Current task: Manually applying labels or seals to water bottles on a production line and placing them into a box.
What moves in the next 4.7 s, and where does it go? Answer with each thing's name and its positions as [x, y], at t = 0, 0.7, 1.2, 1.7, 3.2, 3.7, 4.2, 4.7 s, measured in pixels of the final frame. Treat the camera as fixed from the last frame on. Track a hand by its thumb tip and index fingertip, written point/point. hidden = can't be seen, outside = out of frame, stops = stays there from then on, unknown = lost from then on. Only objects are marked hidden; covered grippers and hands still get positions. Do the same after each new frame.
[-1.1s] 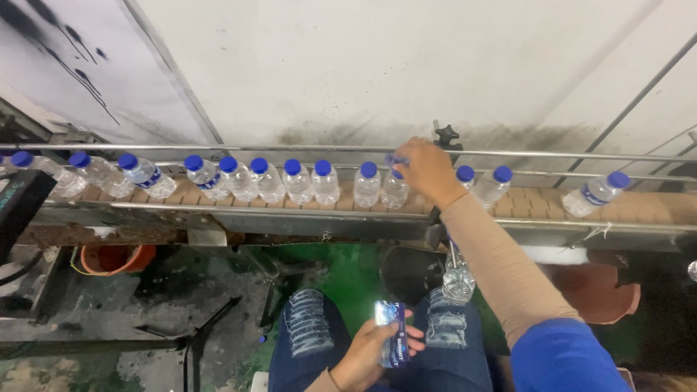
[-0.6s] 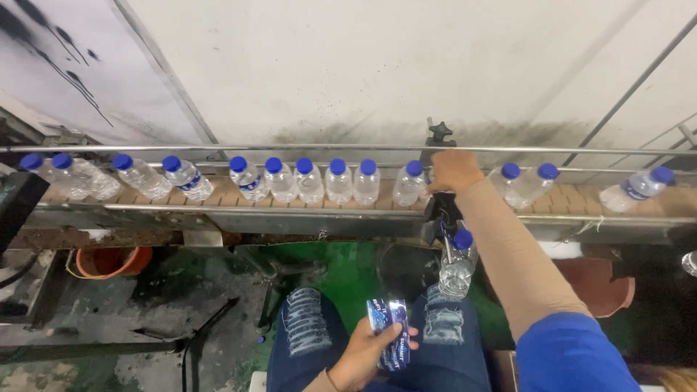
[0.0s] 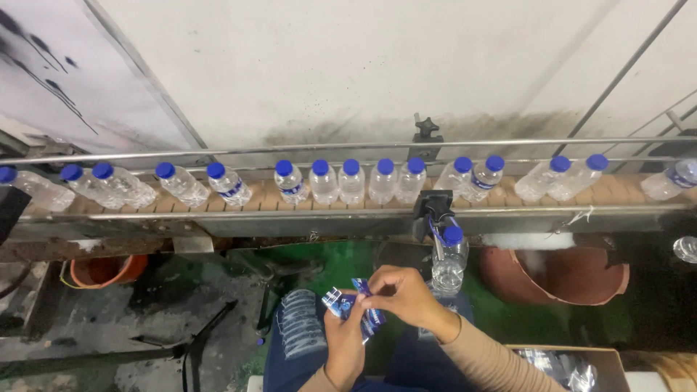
stack of blue labels: [354, 310] [370, 318] [386, 332] [396, 335] [397, 354] [390, 339] [371, 313] [387, 318]
blue sleeve label: [363, 289] [471, 169] [500, 163] [549, 184] outside hidden hidden hidden
blue sleeve label: hidden hidden hidden hidden [427, 158] [473, 172] [532, 182] [532, 182]
blue sleeve label: hidden hidden hidden hidden hidden hidden [386, 306] [434, 215]
left hand: [361, 294]/[362, 297] [383, 303]/[388, 306] [391, 325]/[407, 314] [411, 326]/[415, 331] [411, 355]/[413, 367] [402, 336]/[410, 340] [386, 303]/[393, 306] [398, 307]/[410, 325]
right hand: [361, 302]/[369, 300] [469, 170]/[463, 172] [494, 172]/[510, 155] [538, 191]/[546, 173] [420, 167]/[425, 150] [461, 185]/[462, 153] [388, 314]/[393, 308] [436, 216]/[440, 220]

